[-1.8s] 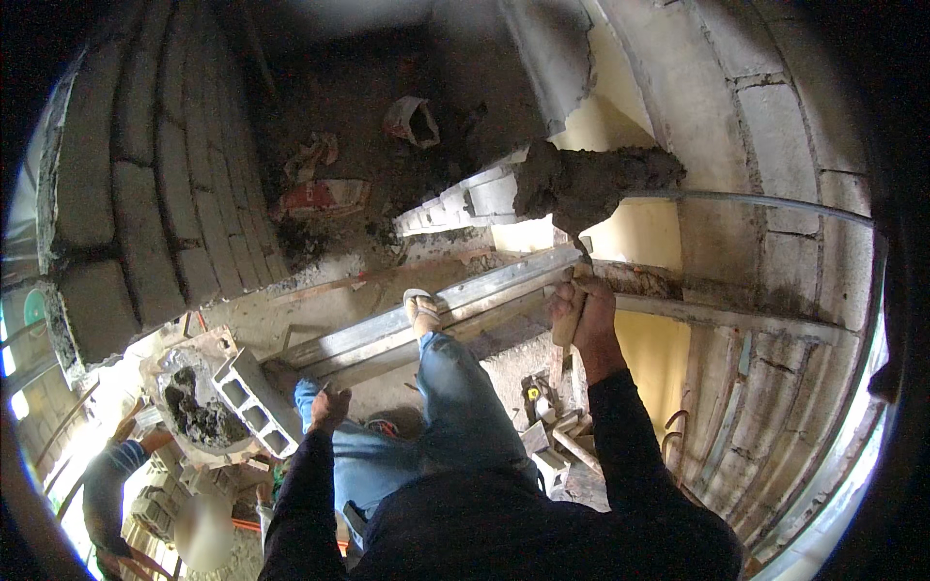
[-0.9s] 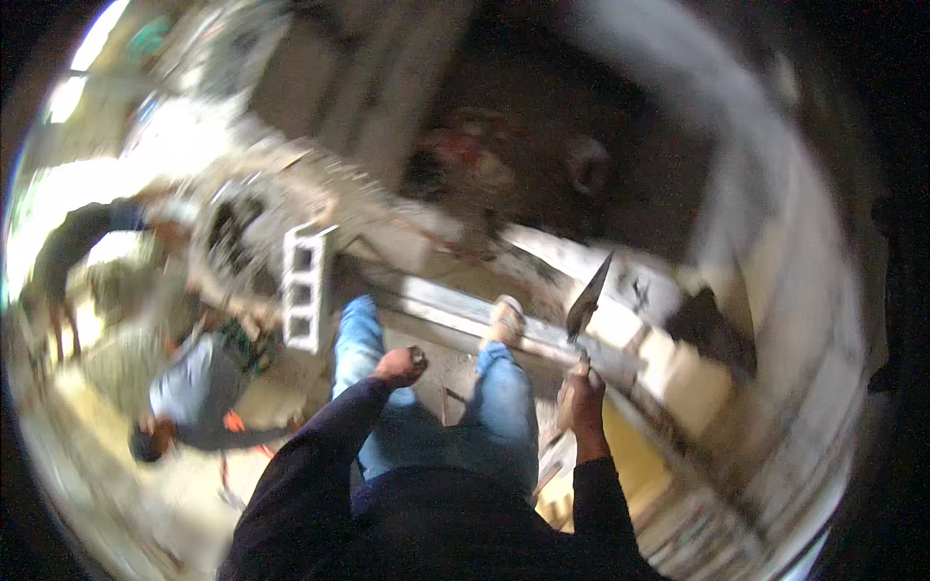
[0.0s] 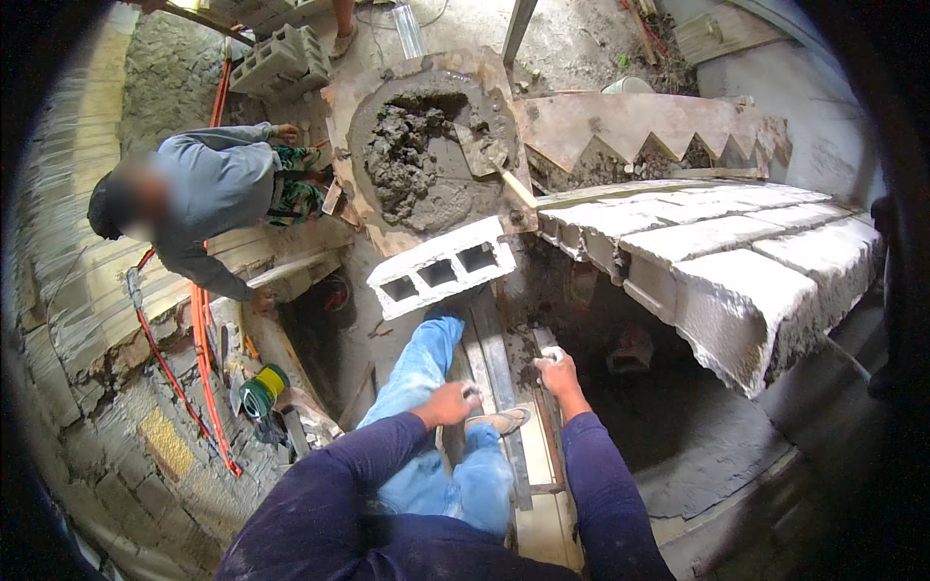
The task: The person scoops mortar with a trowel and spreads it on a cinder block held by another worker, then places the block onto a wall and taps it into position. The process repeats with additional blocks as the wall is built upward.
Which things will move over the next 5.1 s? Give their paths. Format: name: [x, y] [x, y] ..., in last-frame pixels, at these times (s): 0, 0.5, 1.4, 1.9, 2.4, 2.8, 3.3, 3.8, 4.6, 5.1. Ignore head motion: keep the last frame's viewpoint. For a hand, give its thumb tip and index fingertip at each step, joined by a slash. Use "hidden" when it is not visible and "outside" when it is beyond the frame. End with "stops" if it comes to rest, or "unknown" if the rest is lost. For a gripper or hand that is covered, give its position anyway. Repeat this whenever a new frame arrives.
three-hole cinder block: [440, 269] [444, 266] [506, 387] [528, 490] [545, 505] [535, 511] [525, 515] [526, 533] outside outside
left hand: [476, 397]/[471, 386] [394, 307]/[375, 312] [423, 345]/[425, 333] [486, 427]/[486, 414] [560, 481]/[561, 464] [563, 493]/[568, 477] [552, 498]/[559, 487] [530, 516]/[533, 505] outside outside/[621, 574]
right hand: [535, 360]/[541, 353] [508, 277]/[525, 257] [534, 437]/[541, 437] [535, 548]/[540, 546] [521, 551]/[520, 548] [508, 555]/[502, 549] [496, 555]/[490, 550] [510, 571]/[510, 568] outside outside

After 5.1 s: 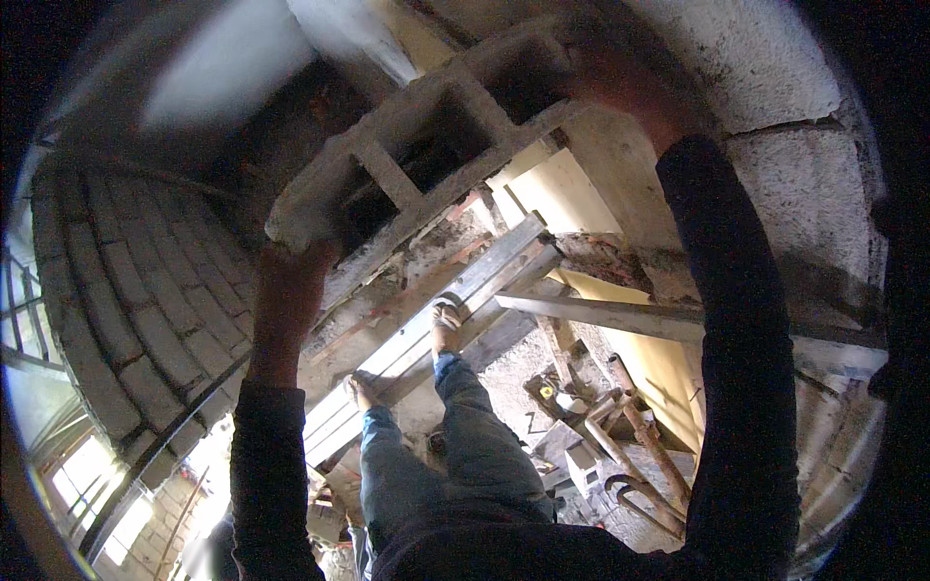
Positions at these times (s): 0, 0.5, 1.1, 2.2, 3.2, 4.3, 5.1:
three-hole cinder block: [424, 150] [433, 145] [437, 143] [434, 141] [440, 141] [458, 140] [436, 147]
left hand: [333, 246]/[315, 230] [341, 244]/[322, 248] [352, 253]/[328, 239] [343, 242]/[323, 230] [336, 253]/[334, 220] [360, 306]/[343, 288] [377, 274]/[406, 242]
right hand: [562, 74]/[562, 35] [545, 71]/[541, 39] [546, 84]/[539, 53] [543, 81]/[540, 52] [549, 71]/[539, 41] [610, 66]/[604, 30] [568, 59]/[558, 29]

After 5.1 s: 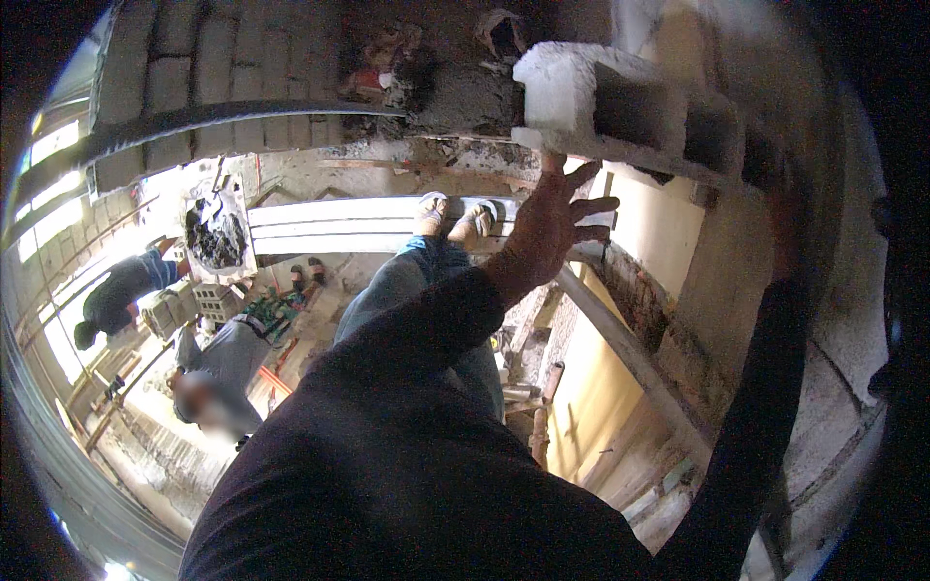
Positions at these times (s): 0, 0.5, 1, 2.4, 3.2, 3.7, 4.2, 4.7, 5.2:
three-hole cinder block: [654, 119] [656, 120] [654, 129] [657, 148] [659, 136] [660, 142] [658, 151] [662, 139] [660, 135]
left hand: [549, 156]/[572, 153] [569, 148]/[593, 156] [489, 197]/[505, 207] [638, 181]/[633, 179] [647, 144]/[641, 132] [650, 147]/[653, 121] [648, 153]/[647, 131] [684, 127]/[676, 110] [685, 121]/[673, 98]
right hand: [771, 174]/[785, 154] [773, 179]/[785, 159] [772, 182]/[783, 162] [767, 183]/[782, 164] [764, 171]/[776, 168] [765, 185]/[775, 178] stops

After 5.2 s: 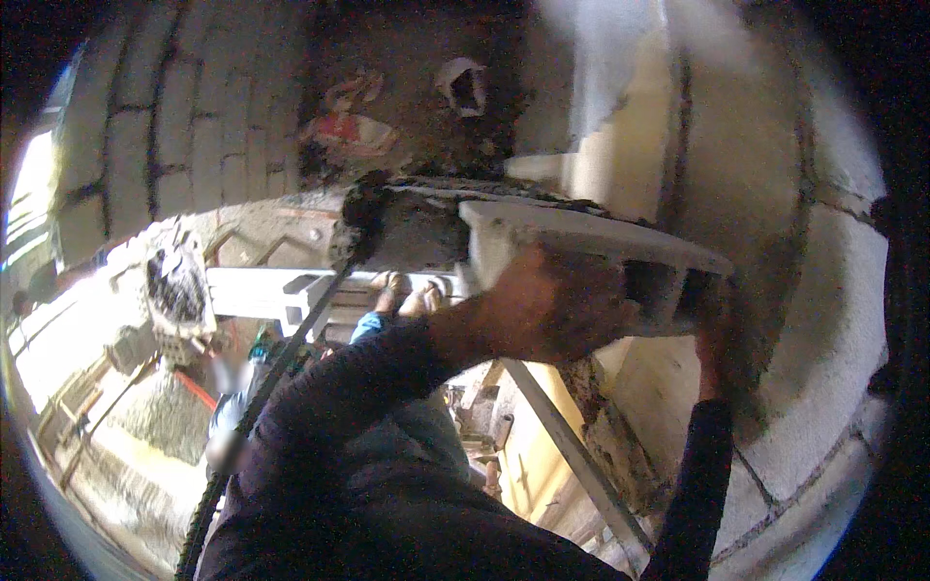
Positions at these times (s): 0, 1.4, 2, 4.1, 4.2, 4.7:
three-hole cinder block: [603, 269] [601, 221] [589, 263] stops
left hand: [614, 332]/[609, 307] [299, 356]/[298, 349] [297, 269]/[300, 258] [398, 174]/[409, 147] [395, 177]/[404, 149] [389, 172]/[393, 178]
right hand: [703, 300]/[719, 282] [726, 277]/[736, 255] [736, 327]/[720, 313] unknown

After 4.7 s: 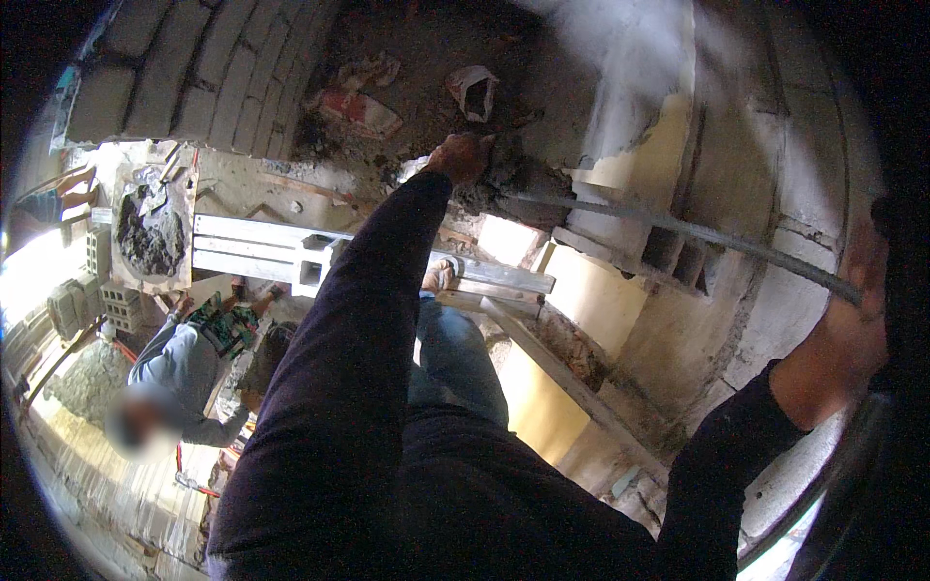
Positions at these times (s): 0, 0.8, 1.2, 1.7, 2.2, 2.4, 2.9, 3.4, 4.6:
left hand: [490, 142]/[478, 149] [488, 147]/[476, 153] [488, 147]/[479, 151] [485, 164]/[482, 151] [488, 134]/[479, 129] [504, 137]/[518, 126] [519, 180]/[524, 167] [509, 192]/[516, 179] [315, 296]/[319, 301]
right hand: [865, 249]/[883, 234] [860, 242]/[868, 212] [862, 222]/[869, 201] unknown

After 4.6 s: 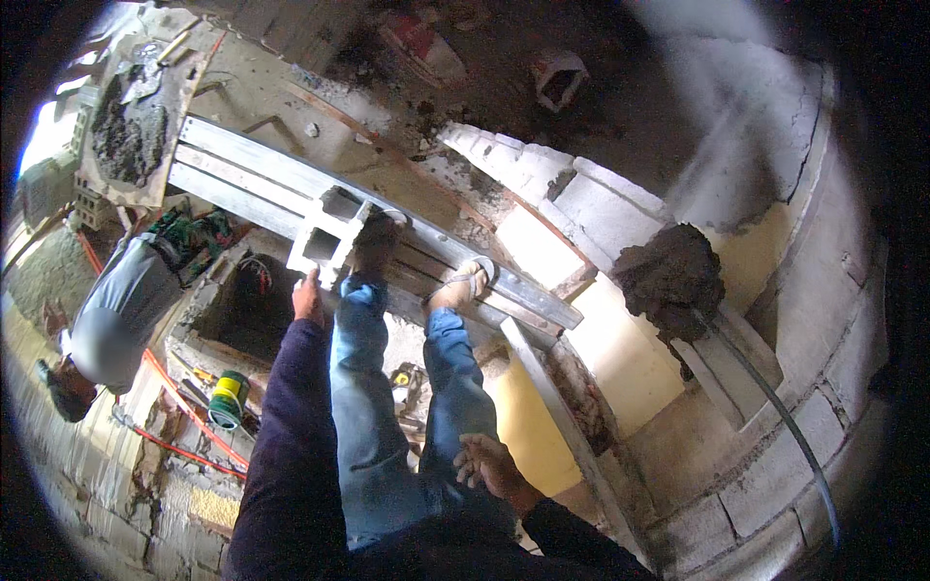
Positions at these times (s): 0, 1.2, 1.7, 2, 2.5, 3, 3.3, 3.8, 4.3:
half cinder block: [331, 235] [543, 488] outside outside outside hidden hidden hidden hidden
left hand: [317, 269]/[319, 274] [424, 439]/[438, 422] [628, 574]/[634, 556] [716, 558]/[705, 523] [716, 511]/[703, 481] [774, 563]/[762, 511] unknown
right hand: [472, 439]/[460, 439] [551, 470]/[526, 445] [666, 561]/[668, 529] outside/[657, 556] [588, 575]/[629, 561] outside outside outside outside

